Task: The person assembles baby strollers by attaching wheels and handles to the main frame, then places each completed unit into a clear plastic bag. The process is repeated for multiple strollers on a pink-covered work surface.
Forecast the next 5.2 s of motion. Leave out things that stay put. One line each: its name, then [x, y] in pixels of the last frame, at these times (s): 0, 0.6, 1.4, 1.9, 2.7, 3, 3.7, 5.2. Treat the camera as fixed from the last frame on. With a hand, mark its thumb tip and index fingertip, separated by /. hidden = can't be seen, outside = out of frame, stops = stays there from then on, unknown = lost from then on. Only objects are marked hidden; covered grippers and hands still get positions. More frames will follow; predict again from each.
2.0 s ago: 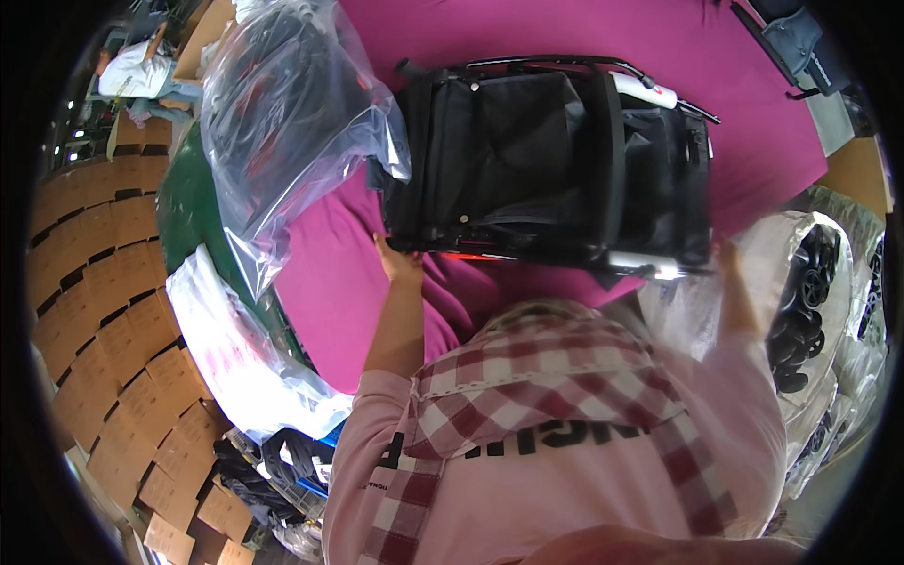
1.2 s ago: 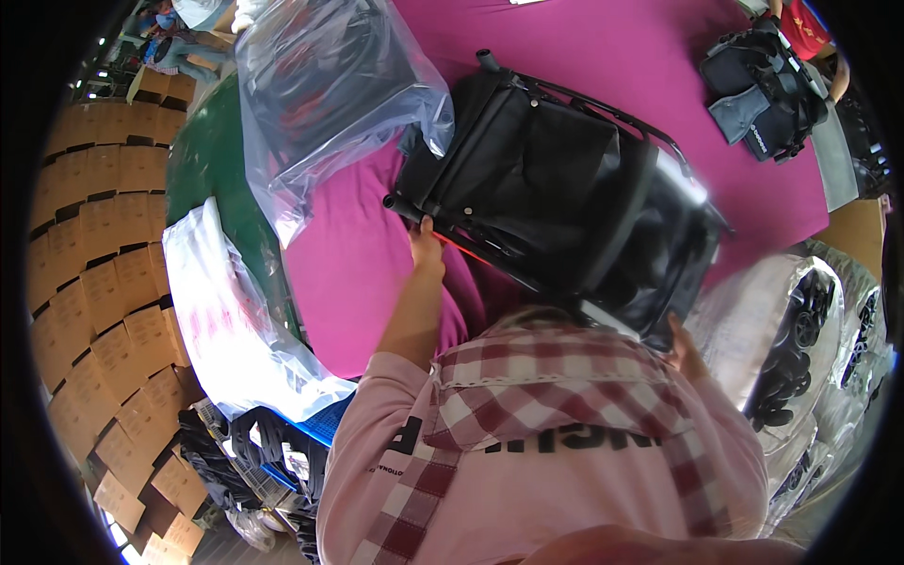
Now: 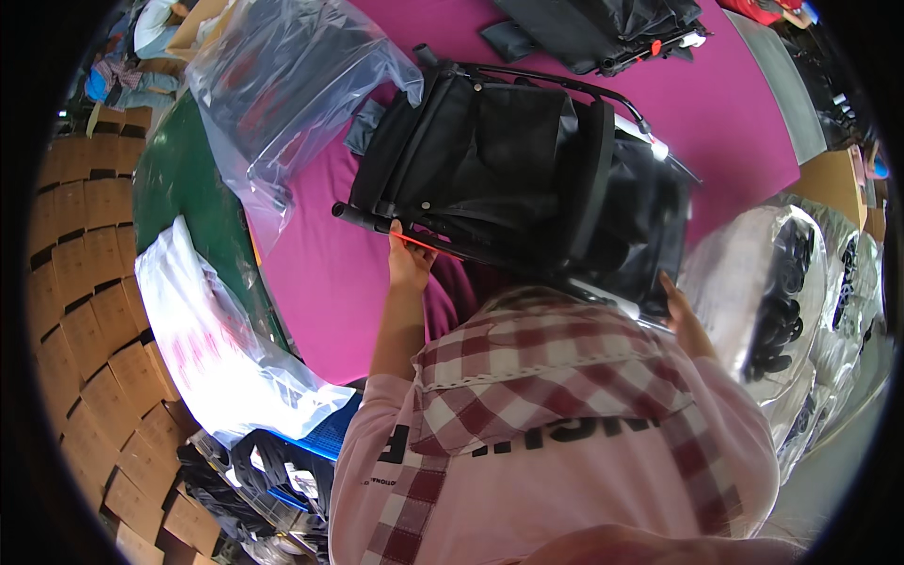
folded black stroller frame: [520, 184] [519, 182] [464, 202] [344, 203] [385, 184] stops
left hand: [392, 222]/[414, 223] [369, 228]/[353, 232] [330, 323]/[333, 324] [430, 335]/[420, 326] [532, 242]/[536, 236] [521, 237]/[526, 226] [487, 298]/[480, 285] [526, 334]/[517, 322]
right hand: [662, 273]/[654, 285] [656, 268]/[647, 281] [645, 198]/[657, 202] [398, 15]/[406, 10] [590, 342]/[590, 340] [616, 327]/[617, 322] [705, 315]/[705, 314] [785, 244]/[791, 232]

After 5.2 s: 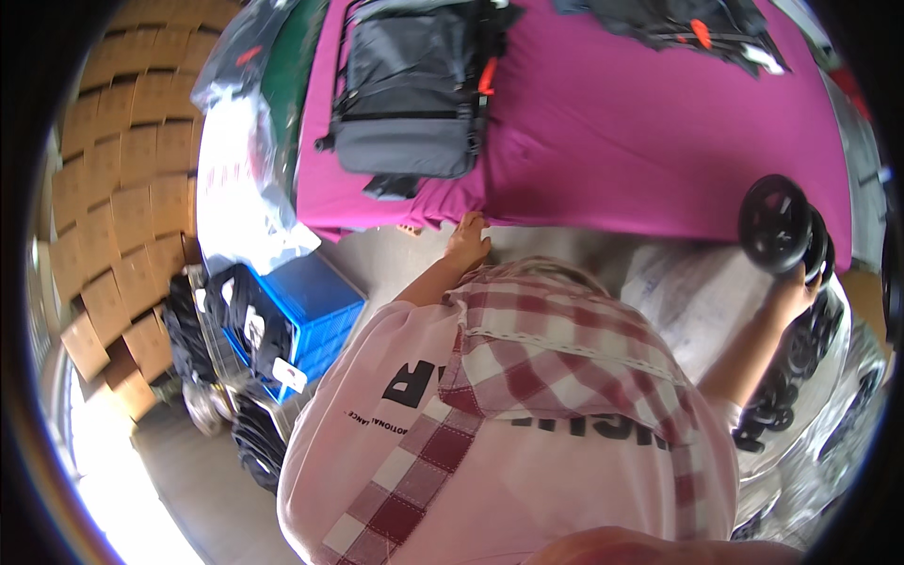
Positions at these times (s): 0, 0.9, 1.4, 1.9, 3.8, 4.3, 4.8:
black stroller wheel assembly: [775, 223] [632, 109] [547, 123] stops
black stroller wheel assembly: [815, 251] [565, 105] hidden hidden [549, 83] stops
black stroller canopy with tag: [261, 325] [261, 325] hidden hidden [268, 337] [227, 325] [198, 267]
left hand: [488, 240]/[486, 225] [438, 339]/[440, 342] [425, 343]/[431, 343] [446, 379]/[453, 380] [283, 335]/[280, 343] [212, 338]/[214, 338] [136, 307]/[137, 302]
right hand: [799, 255]/[812, 253] [623, 114]/[599, 121] [514, 133]/[518, 138] [357, 198]/[349, 194] [347, 273]/[354, 272] [357, 286]/[364, 285] [339, 251]/[338, 244]

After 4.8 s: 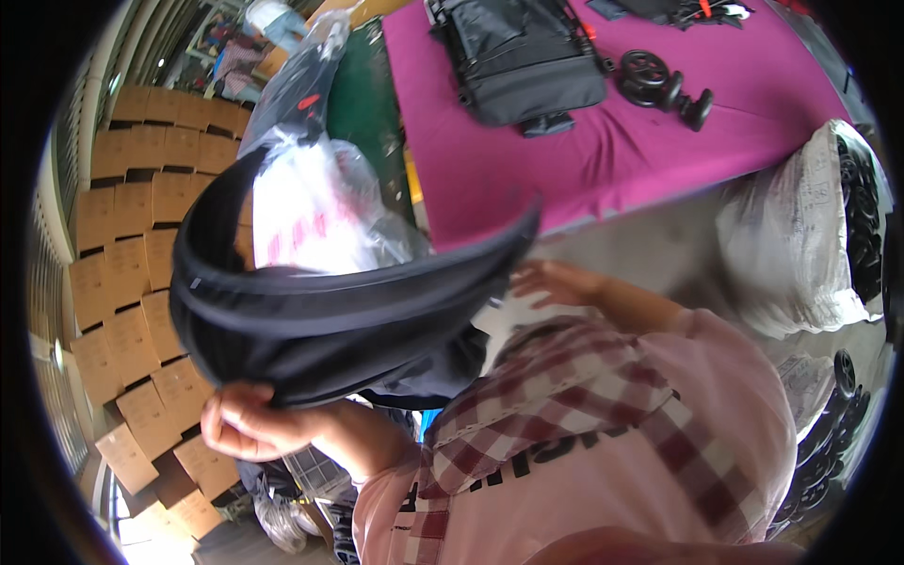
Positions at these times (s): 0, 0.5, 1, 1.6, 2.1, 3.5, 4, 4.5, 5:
black stroller canopy with tag: [346, 318] [513, 138] [535, 165] [537, 114] [596, 76] [558, 98] [578, 96] [555, 92] [565, 107]
left hand: [222, 402]/[220, 392] [533, 176]/[532, 169] [443, 172]/[436, 169] [436, 137]/[449, 124] [457, 112]/[441, 115] [413, 106]/[427, 112] [484, 92]/[453, 89] [474, 95]/[433, 91] [481, 104]/[446, 100]
right hand: [545, 265]/[517, 270] [659, 127]/[637, 135] [623, 109]/[629, 93] [664, 13]/[652, 7] [649, 33]/[650, 37] [630, 41]/[638, 37] [656, 60]/[662, 57] [624, 59]/[631, 48] [635, 70]/[644, 59]

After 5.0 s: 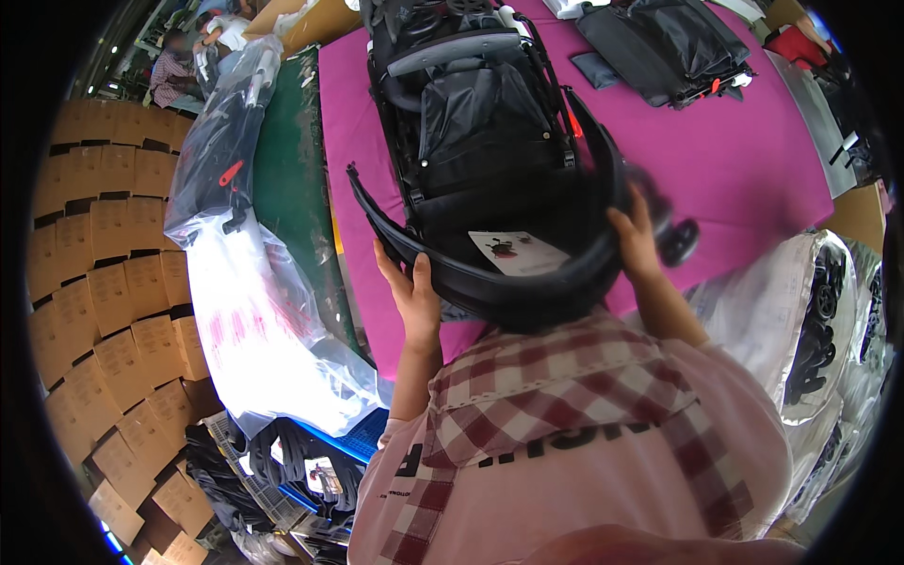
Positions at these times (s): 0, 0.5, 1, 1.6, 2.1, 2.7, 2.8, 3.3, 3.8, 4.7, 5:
black stroller wheel assembly: [677, 240] [677, 240] [677, 240] [677, 240] [677, 240] [663, 231] [659, 228] [668, 174] [511, 270] [436, 284] [420, 275]
black stroller wheel assembly: [646, 198] [646, 198] [646, 198] [646, 198] [646, 198] [646, 198] [646, 198] [646, 198] [622, 187] [630, 189] [638, 182]
black stroller canopy with tag: [520, 271] [505, 215] [494, 157] [497, 158] [499, 166] [491, 163] [492, 163] [503, 164] stops
left hand: [421, 257]/[381, 240] [417, 164]/[386, 153] [421, 108]/[400, 102] [464, 124]/[434, 108] [454, 140]/[427, 121] [483, 256]/[470, 224] [487, 256]/[475, 224] [514, 238]/[497, 206] [488, 253]/[485, 257] [414, 279]/[407, 280] [399, 268]/[389, 267]
right hand: [613, 209]/[627, 182] [591, 154]/[592, 128] [545, 94]/[551, 75] [527, 127]/[528, 107] [526, 150]/[528, 122] [669, 220]/[683, 219] [670, 229]/[687, 222] [695, 183]/[694, 170] [635, 188]/[642, 172] [644, 196]/[642, 197] [652, 175]/[650, 176]

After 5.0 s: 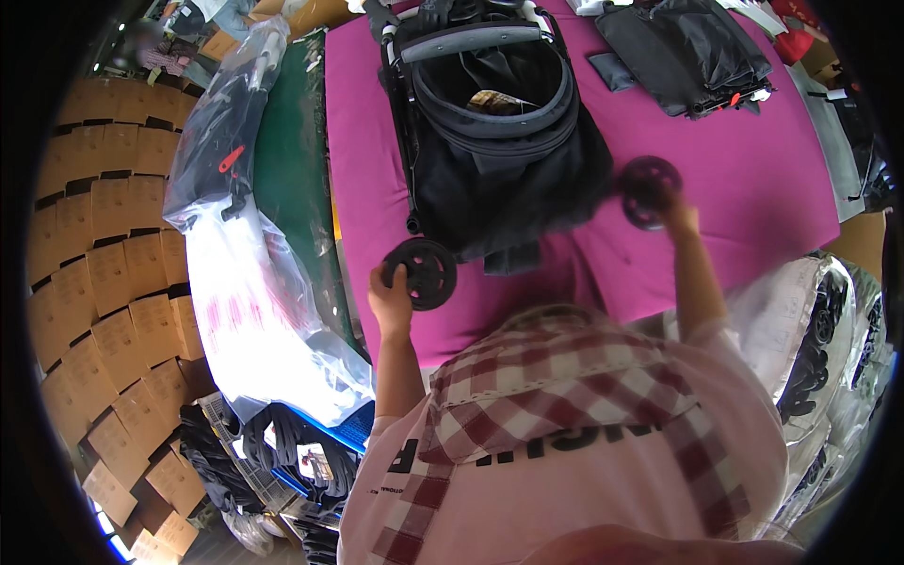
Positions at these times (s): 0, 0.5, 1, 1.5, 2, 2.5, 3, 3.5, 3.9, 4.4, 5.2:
black stroller wheel assembly: [420, 274] [430, 22] [459, 75] [445, 87] [458, 65] [443, 62] [447, 65] [453, 69] stops
black stroller wheel assembly: [648, 192] [547, 5] [523, 65] [529, 71] [521, 60] stops
black stroller canopy with tag: [506, 169] [506, 169] [506, 169] [506, 169] [506, 169] [506, 169] [506, 169] [515, 177] [499, 183] [498, 177] [498, 193]
left hand: [398, 266]/[388, 263] [382, 41]/[368, 26] [494, 88]/[477, 65] [438, 119]/[445, 80] [467, 104]/[461, 64] [471, 109]/[463, 72] [460, 88]/[467, 53] [446, 111]/[425, 84] [423, 227]/[431, 229] [440, 219]/[427, 220] [432, 232]/[436, 230]
right hand: [663, 186]/[660, 187] [578, 17]/[583, 11] [507, 75]/[516, 37] [536, 83]/[521, 55] [522, 86]/[504, 58] [536, 110]/[518, 72] [530, 99]/[513, 61] [581, 105]/[596, 81] [593, 192]/[585, 196] [584, 191]/[578, 197] [576, 215]/[575, 207]

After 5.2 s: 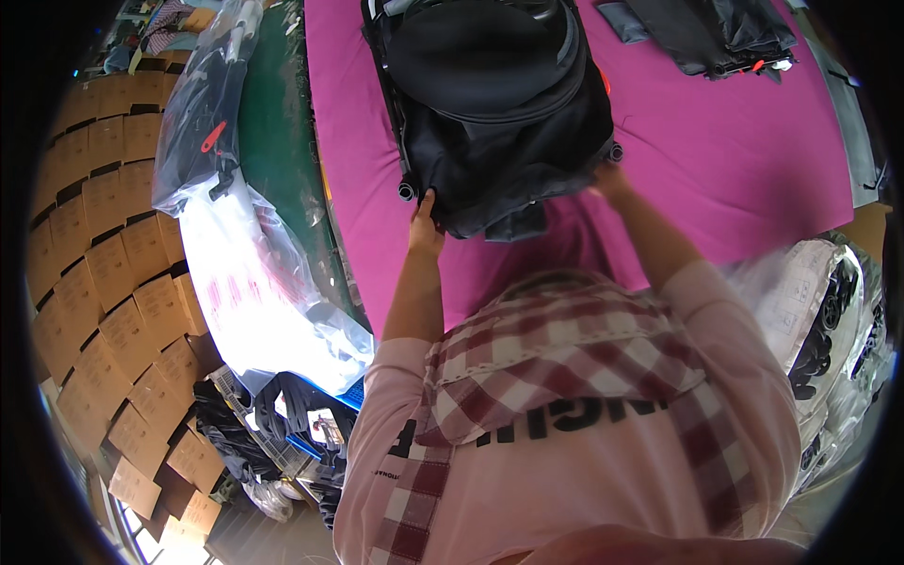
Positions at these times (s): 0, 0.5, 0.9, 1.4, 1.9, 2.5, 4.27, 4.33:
black stroller canopy with tag: [497, 148] [499, 143] [497, 132] [494, 110] stops
clear plastic bag with red print: [266, 285] [266, 285] [266, 285] [266, 285] [266, 285] [276, 307] [412, 303] [422, 309]
left hand: [428, 194]/[432, 191] [407, 178]/[420, 181] [415, 202]/[407, 167] [416, 166]/[409, 142] [387, 248]/[350, 239] [358, 252]/[360, 250] [339, 374]/[330, 368] [336, 392]/[327, 387]
right hand: [583, 171]/[581, 161] [606, 170]/[604, 162] [624, 168]/[612, 131] [609, 141]/[600, 118] [614, 203]/[619, 187] [556, 242]/[558, 231] [554, 217]/[549, 209] [575, 209]/[568, 196]

